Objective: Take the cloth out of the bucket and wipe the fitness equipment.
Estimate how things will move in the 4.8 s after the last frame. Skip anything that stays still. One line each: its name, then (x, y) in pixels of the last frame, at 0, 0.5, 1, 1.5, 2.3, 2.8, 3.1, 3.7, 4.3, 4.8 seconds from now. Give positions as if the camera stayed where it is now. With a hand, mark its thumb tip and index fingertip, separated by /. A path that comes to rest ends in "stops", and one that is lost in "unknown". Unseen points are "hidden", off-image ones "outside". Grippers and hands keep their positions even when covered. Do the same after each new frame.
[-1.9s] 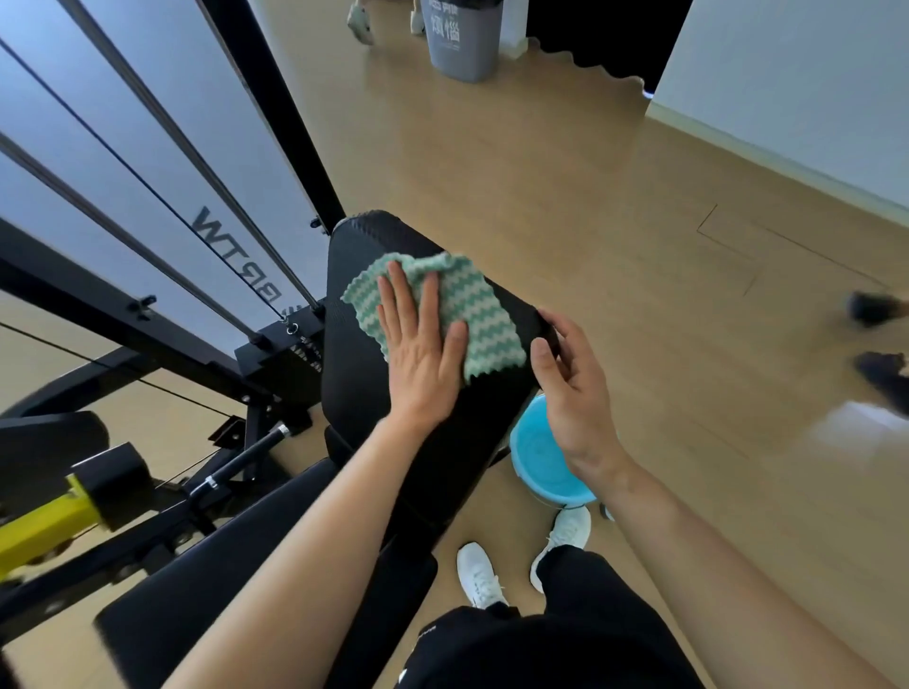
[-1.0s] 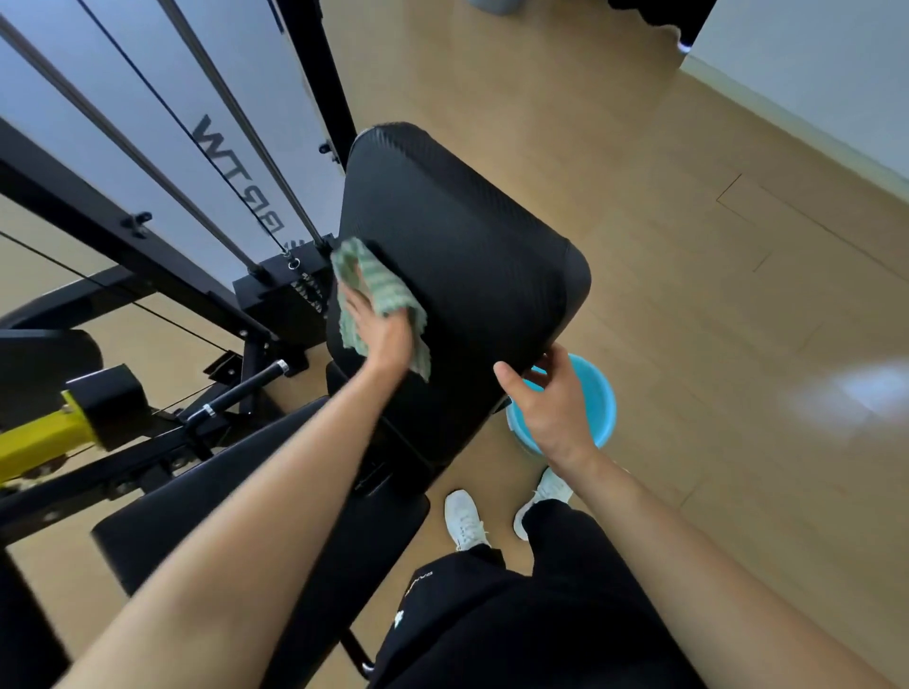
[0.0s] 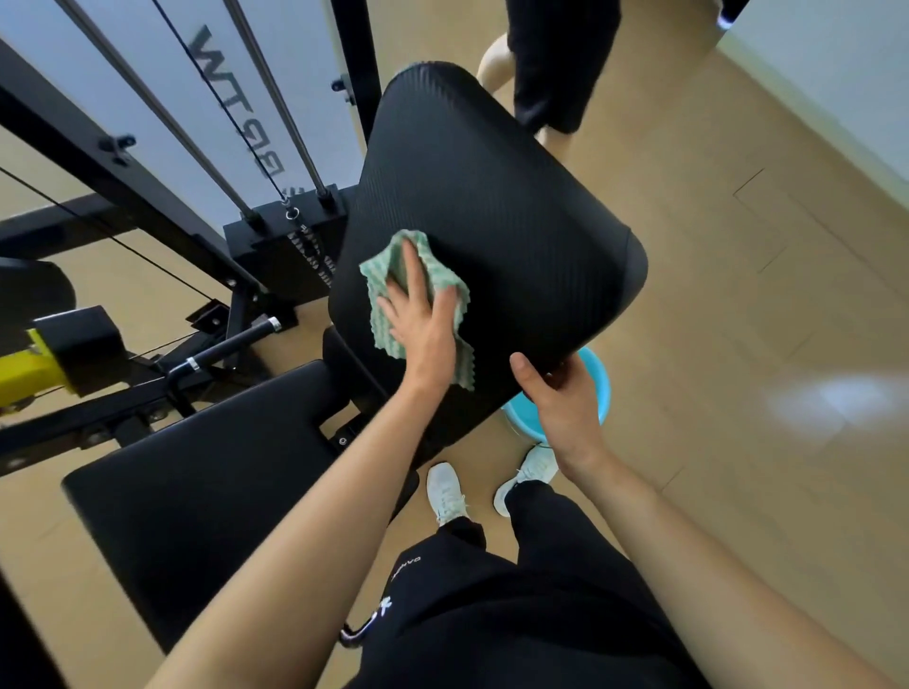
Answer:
green and white striped cloth: (412, 298) (441, 346) (377, 296) (447, 405) (376, 354) (433, 357) (482, 299) (564, 221) (463, 140) (394, 163)
left hand: (452, 277)/(403, 243) (499, 341)/(434, 305) (405, 251)/(355, 252) (448, 363)/(415, 381) (389, 330)/(360, 348) (480, 343)/(425, 323) (554, 352)/(510, 280) (588, 210)/(606, 185) (448, 86)/(457, 74) (380, 176)/(377, 148)
right hand: (509, 353)/(528, 341) (511, 357)/(526, 341) (513, 356)/(524, 340) (510, 358)/(532, 336) (475, 390)/(497, 375) (491, 382)/(503, 367) (547, 361)/(566, 342) (586, 279)/(622, 241) (467, 176)/(508, 105) (396, 175)/(381, 78)

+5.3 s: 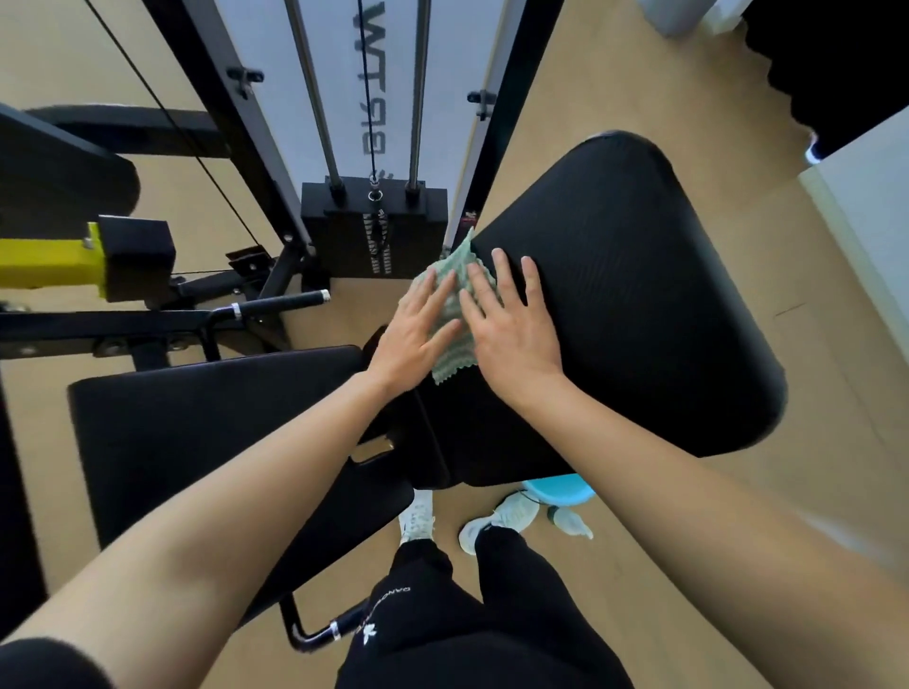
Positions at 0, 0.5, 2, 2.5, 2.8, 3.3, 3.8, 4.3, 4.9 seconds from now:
green and white striped cloth: (454, 305) (448, 309) (470, 412) (518, 279) (522, 372) (581, 348) (696, 377) (706, 414) (622, 439)
left hand: (456, 318)/(447, 271) (465, 299)/(430, 258) (496, 463)/(459, 395) (532, 318)/(511, 245) (526, 426)/(509, 349) (573, 363)/(569, 298) (673, 434)/(690, 369) (679, 461)/(679, 399) (583, 462)/(603, 435)
right hand: (471, 343)/(466, 277) (461, 337)/(458, 272) (496, 464)/(490, 404) (527, 347)/(551, 277) (526, 432)/(557, 369) (604, 415)/(635, 351) (707, 453)/(779, 404) (714, 445)/(784, 416) (631, 450)/(674, 426)

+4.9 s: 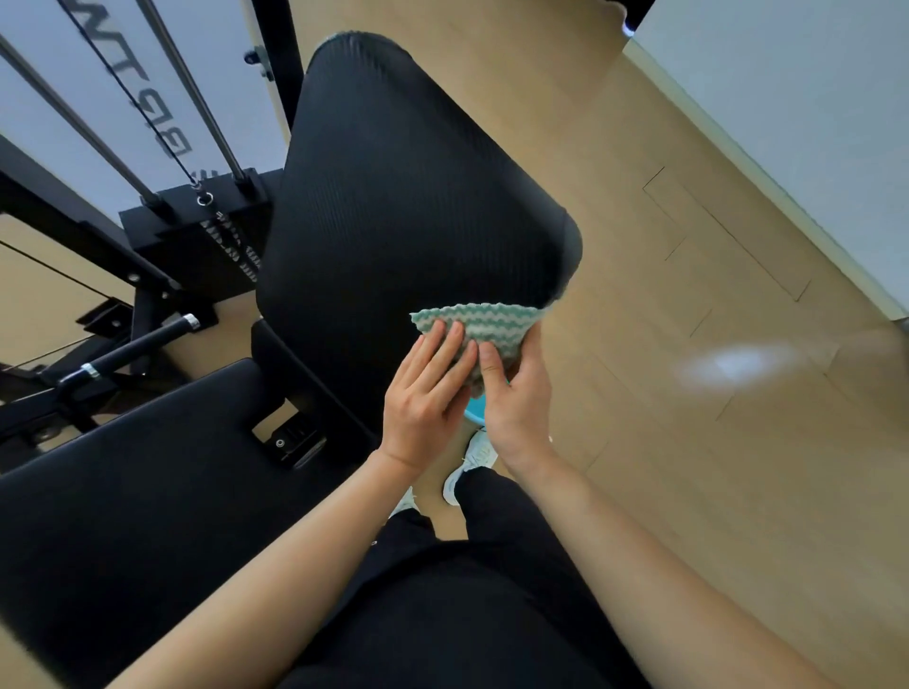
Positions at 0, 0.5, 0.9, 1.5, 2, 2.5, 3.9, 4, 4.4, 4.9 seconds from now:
green and white striped cloth: (480, 334) (422, 401) (426, 390) (398, 409) (371, 436) (325, 411) (329, 420) (329, 422) (282, 365) (348, 437)
left hand: (463, 370)/(464, 337) (394, 433)/(395, 419) (408, 388)/(442, 402) (382, 394)/(414, 417) (363, 438)/(361, 441) (327, 412)/(350, 413) (345, 442)/(335, 432) (343, 436)/(333, 428) (298, 376)/(287, 376) (367, 438)/(362, 443)
right hand: (483, 339)/(517, 303) (443, 388)/(437, 377) (444, 383)/(439, 375) (410, 401)/(413, 396) (388, 427)/(394, 430) (374, 446)/(369, 441) (317, 414)/(316, 391) (315, 419)/(308, 393) (258, 334)/(264, 344) (345, 435)/(342, 430)

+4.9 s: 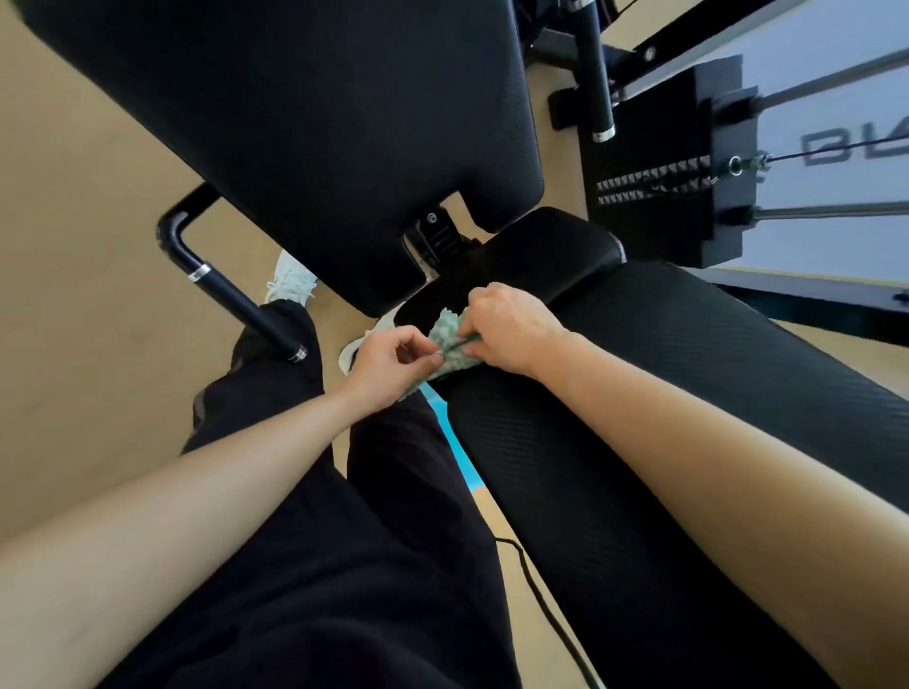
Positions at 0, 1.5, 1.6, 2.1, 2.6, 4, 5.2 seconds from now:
green and white striped cloth: (450, 344) (455, 263) (481, 244) (569, 214) (481, 263) (507, 236) (594, 224)
left hand: (442, 362)/(437, 357) (432, 289)/(435, 272) (457, 265)/(461, 253) (544, 232)/(559, 211) (449, 309)/(461, 285) (491, 247)/(494, 241) (586, 215)/(575, 235)
right hand: (459, 349)/(461, 338) (462, 269)/(461, 252) (490, 247)/(488, 231) (593, 230)/(576, 224) (501, 287)/(484, 266) (534, 230)/(525, 225) (610, 245)/(589, 248)

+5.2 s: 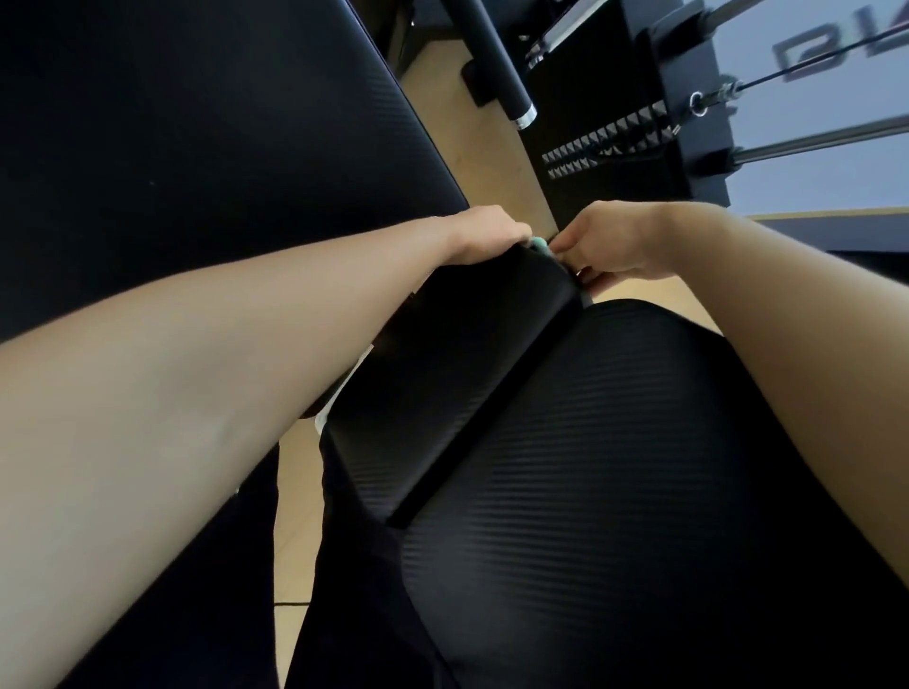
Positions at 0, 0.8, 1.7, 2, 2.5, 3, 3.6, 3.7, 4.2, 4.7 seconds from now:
green and white striped cloth: (538, 246) (486, 237) (341, 388) (348, 389) (352, 490) (394, 574) outside outside outside outside
left hand: (527, 234)/(519, 263) (474, 257)/(468, 230) (321, 383)/(337, 361) (336, 393)/(349, 373) (345, 492)/(367, 481) (391, 574)/(412, 563) outside/(656, 672) outside (487, 672)/(510, 676) outside/(560, 683)
right hand: (565, 272)/(539, 281) (510, 249)/(501, 235) (362, 378)/(352, 364) (368, 388)/(343, 371) (381, 470)/(364, 467) (464, 580)/(435, 582) outside outside outside outside

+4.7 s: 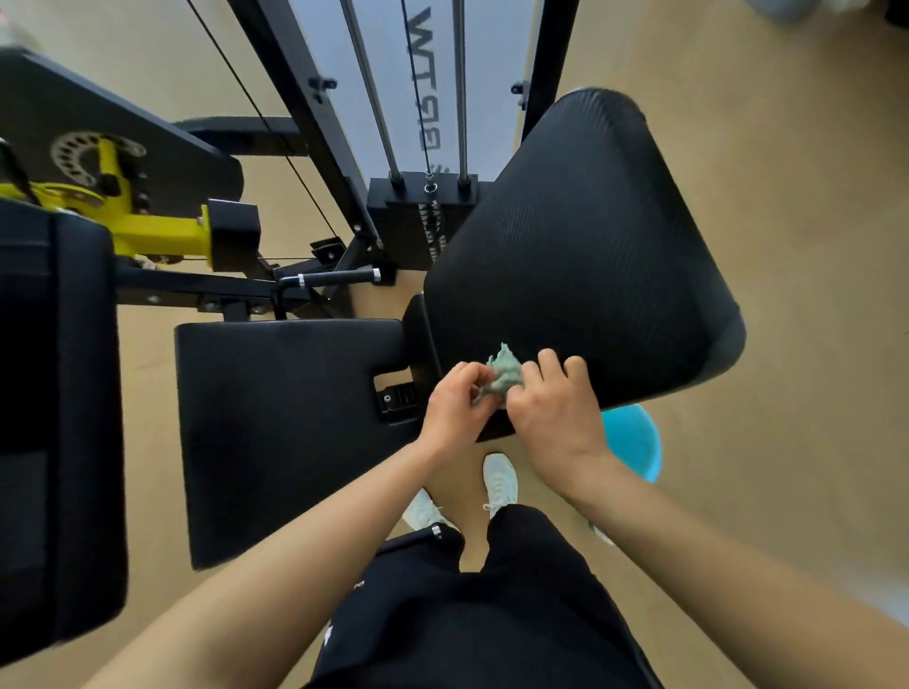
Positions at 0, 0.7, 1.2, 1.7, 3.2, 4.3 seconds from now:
green and white striped cloth: (501, 374) (397, 463) (402, 477) (364, 481) (307, 446) (395, 440)
left hand: (497, 395)/(493, 385) (395, 469)/(384, 437) (391, 478)/(370, 488) (335, 491)/(322, 481) (318, 477)/(271, 464) (395, 459)/(389, 429)
right hand: (533, 400)/(533, 401) (427, 480)/(427, 462) (398, 476)/(408, 462) (402, 461)/(404, 457) (327, 471)/(318, 439) (403, 468)/(423, 436)

